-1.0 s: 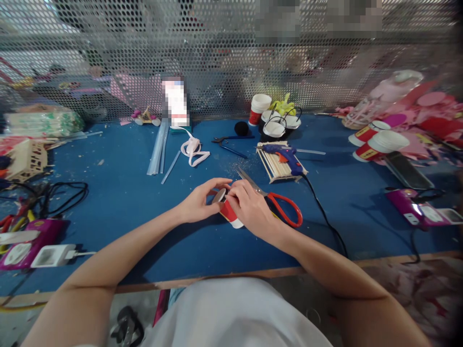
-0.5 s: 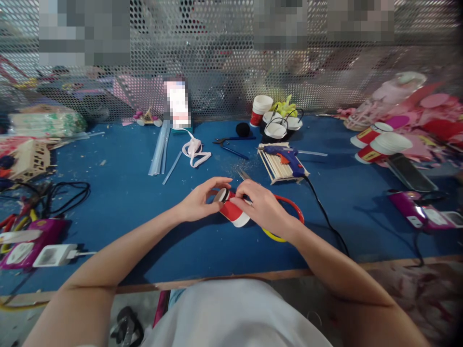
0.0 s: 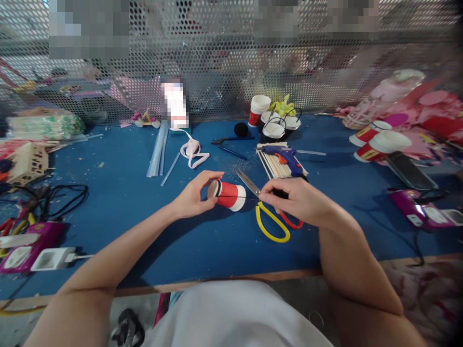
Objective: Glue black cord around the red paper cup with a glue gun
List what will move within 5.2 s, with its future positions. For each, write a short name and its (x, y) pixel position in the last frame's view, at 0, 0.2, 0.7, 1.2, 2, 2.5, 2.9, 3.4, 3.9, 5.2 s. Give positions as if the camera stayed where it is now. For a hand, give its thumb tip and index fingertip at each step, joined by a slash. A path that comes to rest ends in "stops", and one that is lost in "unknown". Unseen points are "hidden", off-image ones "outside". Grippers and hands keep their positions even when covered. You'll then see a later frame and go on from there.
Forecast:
red paper cup: (228, 196) (221, 186) (221, 187) (229, 197) stops
black cord: (233, 197) (232, 186) (222, 190) (228, 198) (229, 192) (220, 186) (220, 185) (220, 185) (228, 197) (222, 191)
blue hot glue gun: (285, 156) (285, 156) (285, 156) (286, 150) (261, 184) (257, 192) (257, 192) (257, 192) (259, 188) (257, 194)
left hand: (216, 200)/(225, 175) (210, 191)/(216, 167) (209, 190)/(216, 167) (216, 199)/(224, 174) (216, 196)/(219, 169) (217, 196)/(220, 168) (217, 196)/(220, 168) stops
right hand: (260, 196)/(264, 202) (276, 181)/(274, 186) (308, 157)/(305, 159) (289, 162)/(296, 155) (256, 196)/(260, 199) (258, 199)/(252, 200) (257, 200)/(253, 201) (257, 202)/(254, 202) (259, 197)/(255, 197) (258, 202)/(257, 203)

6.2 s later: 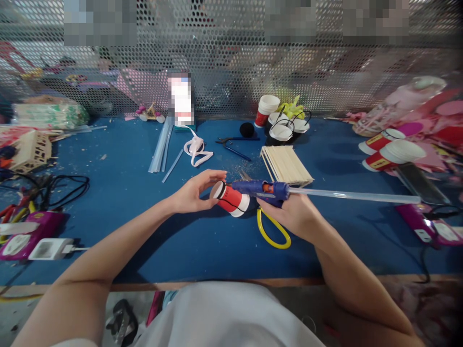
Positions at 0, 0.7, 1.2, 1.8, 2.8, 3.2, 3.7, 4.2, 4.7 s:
red paper cup: (231, 200) (231, 201) (231, 198) (231, 199) (229, 198) (230, 200) (234, 209) (237, 217) (238, 215)
blue hot glue gun: (263, 190) (263, 190) (294, 160) (291, 156) (292, 163) stops
left hand: (217, 204)/(227, 175) (217, 204)/(227, 175) (218, 201)/(226, 173) (217, 202)/(228, 176) (219, 203)/(229, 176) (223, 206)/(231, 182) (226, 209)/(234, 186) (230, 213)/(237, 193) (228, 215)/(237, 189)
right hand: (261, 200)/(263, 202) (263, 201)/(260, 201) (280, 173)/(285, 173) (289, 163)/(298, 167) (238, 196)/(242, 202) (238, 195)/(241, 200) (239, 192)/(241, 200) (240, 195)/(241, 204) (241, 195)/(244, 200)

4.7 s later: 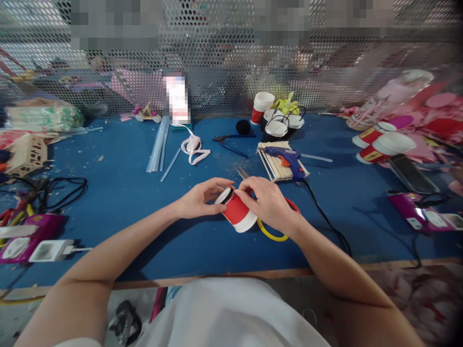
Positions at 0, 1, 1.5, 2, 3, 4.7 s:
red paper cup: (236, 210) (236, 211) (237, 212) (234, 204) (226, 199) (225, 187)
black cord: (229, 196) (230, 201) (230, 201) (229, 193) (229, 195) (224, 214)
left hand: (226, 210)/(234, 185) (224, 215)/(236, 187) (224, 216)/(238, 187) (225, 207)/(232, 181) (216, 198)/(224, 177) (215, 187)/(218, 168)
right hand: (239, 190)/(242, 195) (236, 194)/(240, 196) (234, 194)/(227, 190) (232, 195)/(229, 180) (243, 193)/(245, 199) unknown

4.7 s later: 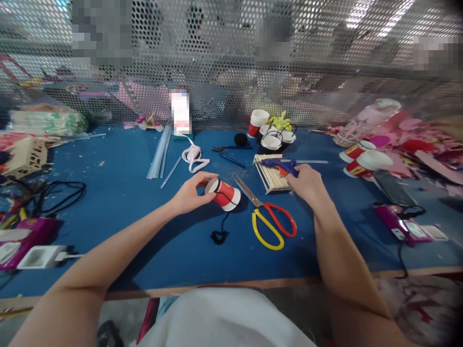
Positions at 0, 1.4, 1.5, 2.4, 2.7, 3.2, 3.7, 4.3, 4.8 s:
blue hot glue gun: hidden (256, 199) (257, 199) (256, 200) (258, 198) (261, 191) (258, 197) (256, 201) (261, 193)

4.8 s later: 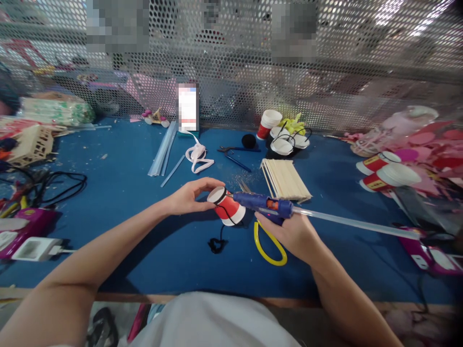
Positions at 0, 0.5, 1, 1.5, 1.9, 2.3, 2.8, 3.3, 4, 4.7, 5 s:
red paper cup: (226, 206) (227, 207) (227, 205) (227, 206) (224, 205) (226, 211) (229, 216) stops
black cord: (221, 230) (222, 231) (222, 230) (221, 231) (221, 232) (220, 236) (222, 243) (222, 243) (222, 242) (218, 246) (219, 246)
blue hot glue gun: (266, 204) (266, 201) (301, 169) (287, 182) stops
left hand: (215, 207)/(225, 186) (214, 207)/(225, 187) (216, 205)/(222, 185) (217, 206)/(223, 186) (217, 206)/(222, 185) (218, 210)/(226, 190) (221, 216)/(231, 194) (221, 217)/(232, 197) (220, 222)/(234, 200) (230, 222)/(231, 196) (230, 223)/(232, 196)
right hand: (258, 214)/(262, 217) (259, 209)/(258, 210) (293, 176)/(300, 184) (266, 187)/(272, 184) (229, 209)/(236, 215) (237, 212)/(237, 214) (238, 203)/(239, 208) (238, 202)/(240, 210) (238, 201)/(238, 206) (233, 207)/(236, 212) (235, 207)/(236, 213)

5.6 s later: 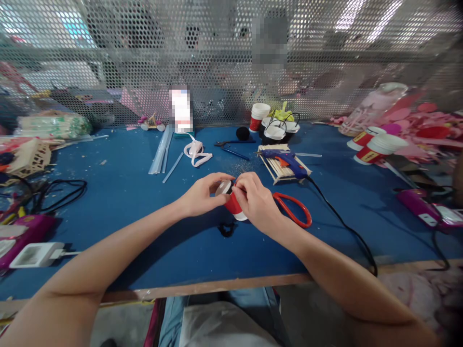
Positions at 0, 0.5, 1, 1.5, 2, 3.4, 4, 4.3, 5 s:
red paper cup: (232, 200) (234, 189) (234, 186) (241, 191) (235, 195) (232, 192) stops
black cord: (229, 227) (232, 225) (239, 211) (241, 212) (239, 214) stops
blue hot glue gun: (287, 158) (287, 158) (287, 158) (282, 151) (284, 169) (274, 193) (274, 192) (275, 191) (269, 202)
left hand: (230, 198)/(235, 182) (225, 192)/(231, 171) (225, 191)/(230, 169) (230, 194)/(237, 171) (225, 197)/(227, 176) stops
right hand: (236, 188)/(239, 193) (248, 178)/(253, 195) (293, 149)/(291, 154) (287, 164)/(293, 157) (266, 180)/(267, 180) (261, 198)/(262, 202) (262, 198)/(264, 203) (262, 198)/(261, 202) (257, 205)/(263, 209)

